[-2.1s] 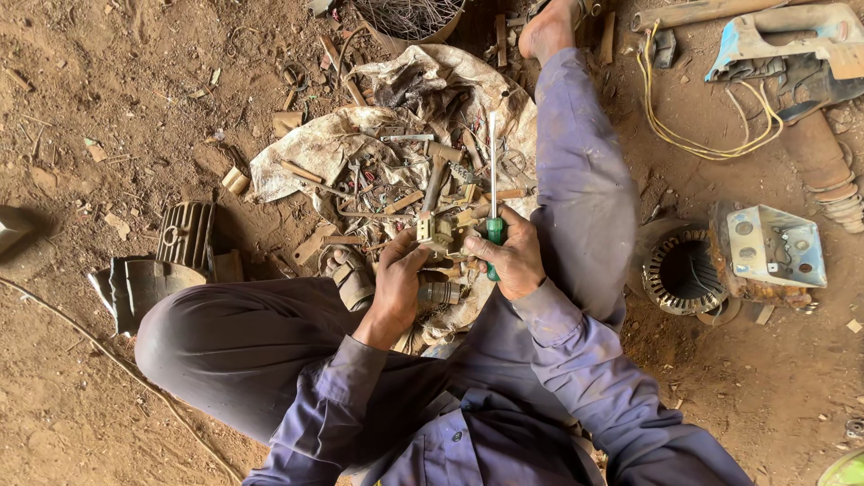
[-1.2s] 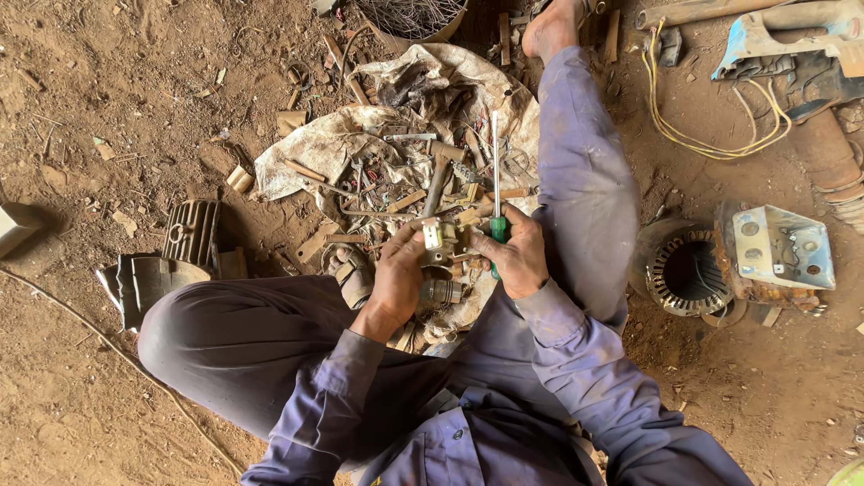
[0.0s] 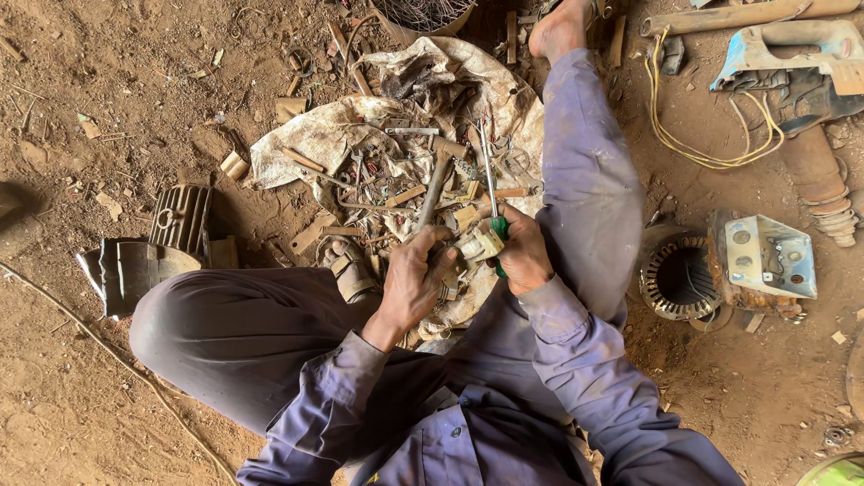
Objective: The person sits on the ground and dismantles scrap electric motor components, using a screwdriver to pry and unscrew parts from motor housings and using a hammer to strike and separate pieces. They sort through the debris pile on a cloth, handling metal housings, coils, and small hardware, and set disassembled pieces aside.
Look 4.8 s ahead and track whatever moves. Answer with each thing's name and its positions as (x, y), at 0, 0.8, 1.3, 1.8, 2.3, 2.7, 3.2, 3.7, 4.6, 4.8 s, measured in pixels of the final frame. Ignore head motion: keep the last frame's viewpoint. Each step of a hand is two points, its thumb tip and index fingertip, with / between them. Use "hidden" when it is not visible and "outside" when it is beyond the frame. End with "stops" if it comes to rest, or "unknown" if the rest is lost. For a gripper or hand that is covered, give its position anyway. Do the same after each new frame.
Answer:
green-handled screwdriver: (494, 205) (457, 206) (472, 198) (392, 186) (407, 220) (413, 216) (422, 211) stops
metal-handled hammer: (435, 186) (435, 186) (435, 186) (435, 186) (435, 186) (415, 217) (439, 203) (406, 189) (397, 185) (397, 181)
small metal motor component: (477, 244) (446, 266) (439, 247) (350, 204) (319, 168) (334, 175) (339, 175) (346, 172) (344, 174) (338, 172)
left hand: (456, 249)/(450, 236) (415, 273)/(412, 255) (417, 260)/(409, 234) (336, 215)/(330, 238) (307, 167)/(311, 181) (326, 199)/(333, 184) (337, 193)/(337, 184) (344, 185)/(348, 169) (333, 198)/(346, 177) (330, 192)/(340, 172)
right hand: (477, 234)/(476, 218) (441, 235)/(446, 212) (447, 217)/(457, 204) (369, 206)/(387, 203) (406, 234)/(420, 237) (385, 181)/(413, 197) (403, 174)/(412, 190) (381, 174)/(393, 187) (362, 159)/(371, 174) (372, 165)/(391, 186)

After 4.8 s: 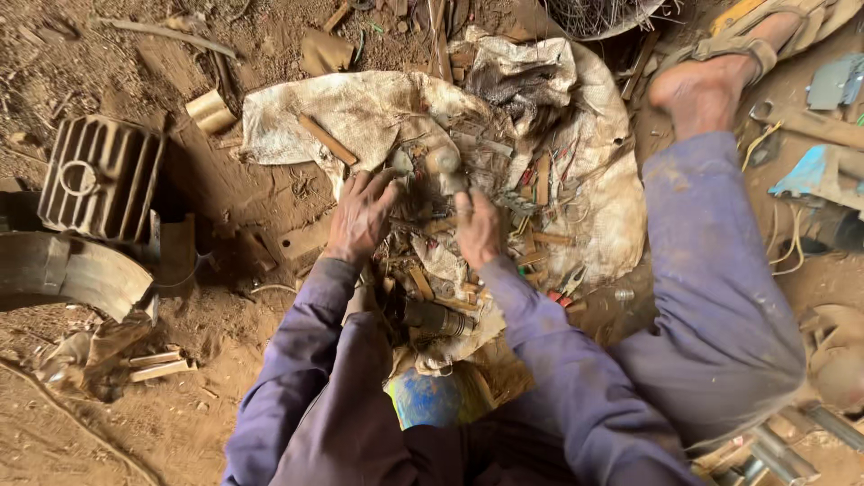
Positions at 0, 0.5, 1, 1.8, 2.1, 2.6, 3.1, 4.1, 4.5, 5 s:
metal-handled hammer: (454, 184) (446, 190) (441, 189) (465, 178) (462, 189) (467, 197) (462, 202) (476, 195) (484, 186) (533, 193)
small metal motor component: (402, 170) (403, 169) (399, 167) (425, 153) (425, 152) (421, 148) (416, 144) (421, 165) stops
left hand: (384, 193)/(406, 173) (385, 186)/(399, 174) (381, 182)/(398, 170) (430, 181)/(411, 149) (422, 162)/(415, 162) (416, 152)/(406, 131) (411, 125)/(429, 83) (411, 160)/(412, 126) (399, 152)/(405, 125) (389, 157)/(400, 116)
right hand: (453, 178)/(460, 203) (441, 177)/(455, 158) (440, 183)/(447, 181) (454, 189)/(467, 183) (456, 205)/(452, 197) (452, 208)/(456, 170) (446, 208)/(460, 180) (464, 187)/(463, 201) (470, 181)/(465, 194) (516, 203)/(494, 203)

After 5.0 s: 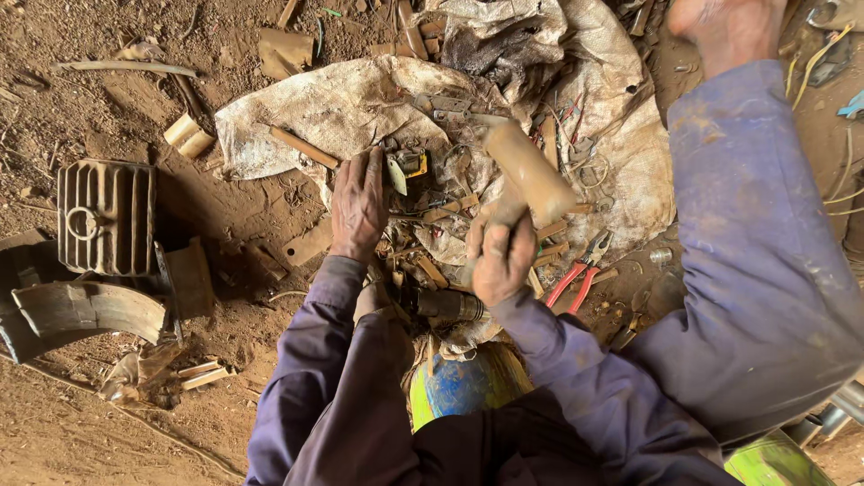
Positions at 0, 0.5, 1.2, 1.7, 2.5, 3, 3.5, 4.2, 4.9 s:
metal-handled hammer: (510, 209) (643, 218) (521, 228) (650, 231) (442, 154) (447, 169) (471, 174) (475, 186) (481, 185)
small metal motor component: (404, 166) (405, 167) (405, 166) (404, 166) (399, 170) (399, 178) (414, 184) (410, 177) (410, 172)
left hand: (373, 167)/(376, 123) (394, 161)/(381, 122) (392, 158)/(373, 117) (396, 159)/(370, 125) (386, 173)/(360, 130) (407, 176)/(358, 127) (395, 189)/(412, 149) (438, 213)/(386, 165) (424, 207)/(357, 150)
right hand: (497, 218)/(477, 215) (615, 233)/(559, 241) (437, 195)/(434, 194) (593, 232)/(528, 212) (429, 161)/(456, 180) (440, 174)/(444, 138) (447, 176)/(460, 187) (442, 184)/(458, 194) (451, 189)/(461, 191)

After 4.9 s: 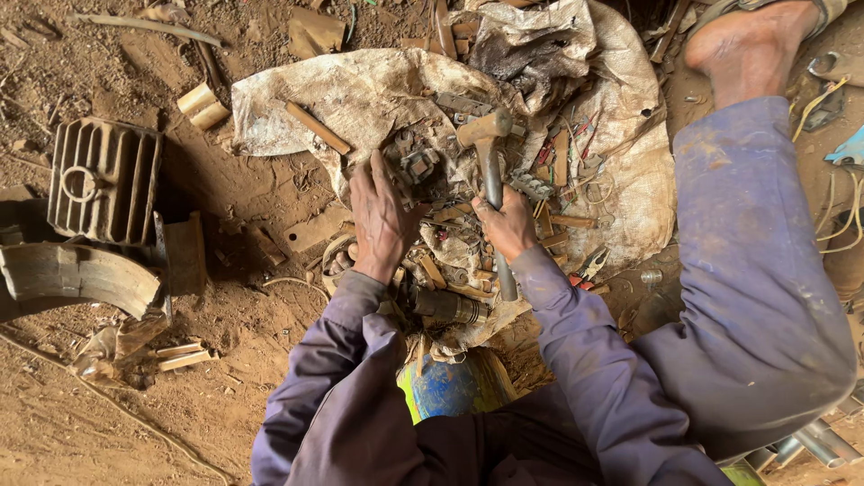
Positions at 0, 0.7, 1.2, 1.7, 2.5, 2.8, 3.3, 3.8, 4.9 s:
metal-handled hammer: (493, 186) (547, 182) (496, 171) (488, 179) (761, 217) (570, 209) (851, 411) (563, 141) (523, 267)
small metal motor component: (417, 163) (417, 163) (417, 163) (417, 163) (406, 207) (407, 188) (411, 186) (411, 186) (435, 167)
left hand: (431, 203)/(372, 137) (433, 204)/(385, 131) (425, 187)/(388, 126) (426, 192)/(387, 126) (399, 202)/(382, 162) (412, 194)/(395, 165) (354, 190)/(324, 173) (349, 187)/(326, 177) (424, 154)/(425, 146)
right hand: (463, 187)/(472, 190) (530, 206)/(516, 209) (486, 183)/(490, 202) (479, 198)/(486, 211) (670, 225)/(650, 221) (545, 238)/(543, 241) (812, 417)/(789, 395) (531, 157)/(543, 163) (511, 265)/(506, 271)

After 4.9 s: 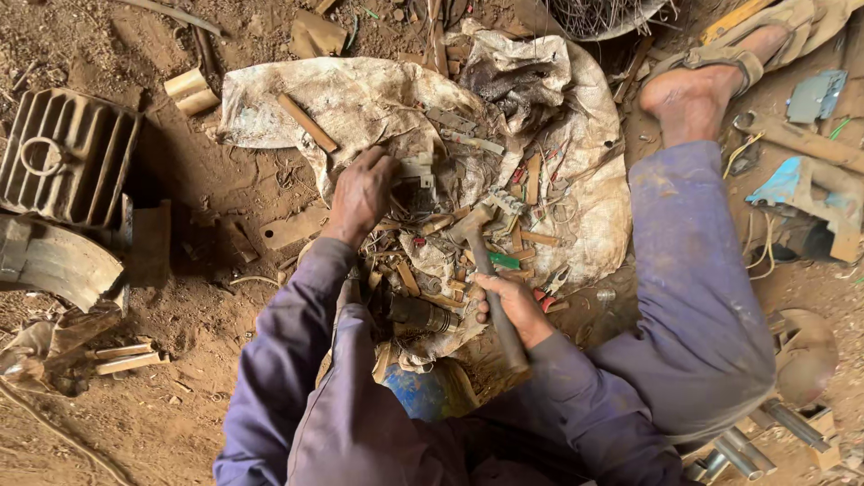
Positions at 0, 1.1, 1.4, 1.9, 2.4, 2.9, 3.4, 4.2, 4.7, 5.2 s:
metal-handled hammer: (489, 277) (500, 278) (499, 277) (496, 279) (496, 279) (494, 275) (496, 278) (487, 275) (477, 235) (459, 218)
small metal motor component: (412, 171) (433, 189) (432, 185) (406, 165) (404, 164) (404, 164) (404, 164) (394, 161) (405, 173) (407, 182)
left hand: (401, 160)/(403, 152) (428, 204)/(421, 196) (425, 198)/(418, 193) (405, 174)/(391, 175) (406, 246)/(402, 246) (377, 198)/(379, 196) (394, 197)/(385, 183) (385, 163)/(383, 157) (384, 165)/(388, 178) (395, 163)/(393, 177)
right hand: (478, 274)/(472, 280) (483, 277)/(493, 280) (479, 274)/(495, 279) (476, 272)/(489, 272) (476, 271)/(487, 270) (474, 271)/(491, 276) (476, 272)/(491, 276) (479, 264)/(462, 258) (477, 250)/(477, 261) (459, 237)/(464, 249)

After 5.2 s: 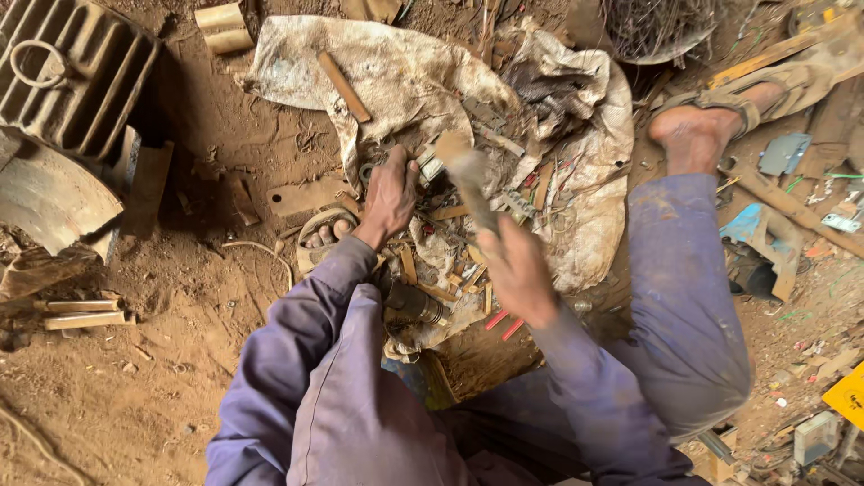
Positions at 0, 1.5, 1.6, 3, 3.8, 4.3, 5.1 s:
metal-handled hammer: (479, 209) (490, 239) (494, 237) hidden hidden hidden (501, 210)
small metal motor component: (428, 166) (418, 174) (420, 176) (489, 204) (501, 235) (499, 243) (501, 257)
left hand: (420, 145)/(413, 159) (407, 165)/(420, 167) (410, 167)/(420, 171) (465, 224)/(457, 216) (476, 245)/(517, 182) (473, 269)/(509, 201) (481, 301)/(512, 229)
right hand: (478, 228)/(477, 241) (477, 251)/(488, 253) (485, 251)/(501, 247) (494, 230)/(492, 189) (508, 253)/(488, 218) (507, 254)/(488, 220) (488, 282)/(476, 239)

